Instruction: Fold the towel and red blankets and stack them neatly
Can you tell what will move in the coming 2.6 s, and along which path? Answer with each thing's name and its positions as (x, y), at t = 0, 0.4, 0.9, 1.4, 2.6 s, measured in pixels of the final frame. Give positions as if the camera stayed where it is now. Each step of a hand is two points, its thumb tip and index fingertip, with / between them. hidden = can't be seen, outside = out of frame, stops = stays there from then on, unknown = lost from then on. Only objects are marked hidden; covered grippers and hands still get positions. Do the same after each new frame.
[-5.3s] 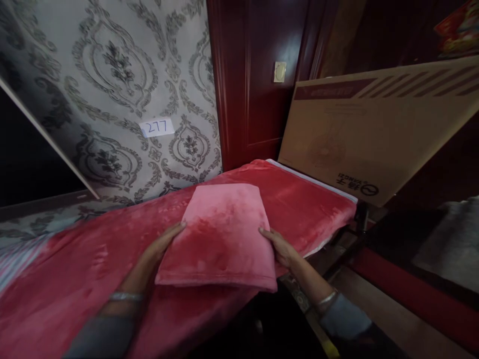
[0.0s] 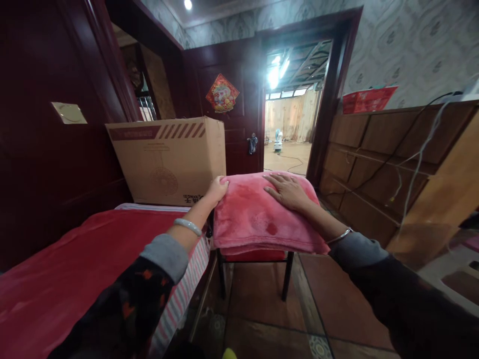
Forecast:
left hand: (228, 180)/(226, 174) (257, 183)/(253, 174) (258, 188)/(254, 179) (258, 188)/(254, 180) (244, 184)/(241, 181)
right hand: (264, 188)/(262, 177) (261, 181)/(259, 173) (261, 186)/(256, 178) (278, 183)/(276, 177) (262, 182)/(260, 175)

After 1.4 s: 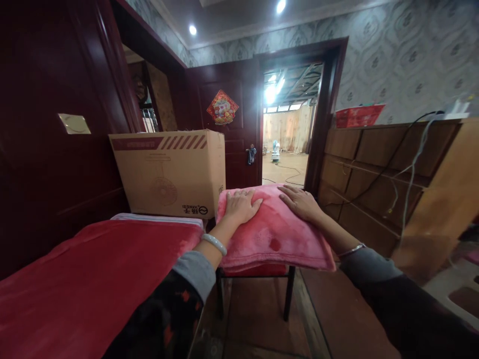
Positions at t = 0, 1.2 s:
left hand: (260, 199)/(256, 191) (246, 196)/(243, 192)
right hand: (280, 195)/(277, 188) (265, 194)/(262, 187)

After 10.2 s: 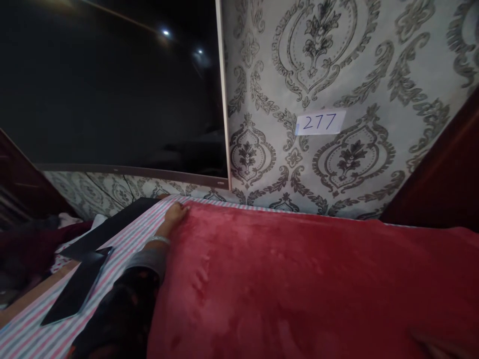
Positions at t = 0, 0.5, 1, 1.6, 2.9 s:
large red fleece blanket: (329, 289) (325, 290) (320, 300) (320, 300) (332, 290)
left hand: (186, 208)/(183, 209) (195, 204)/(189, 198) (223, 217)/(219, 208) (323, 273)/(317, 250) (313, 268)/(309, 250)

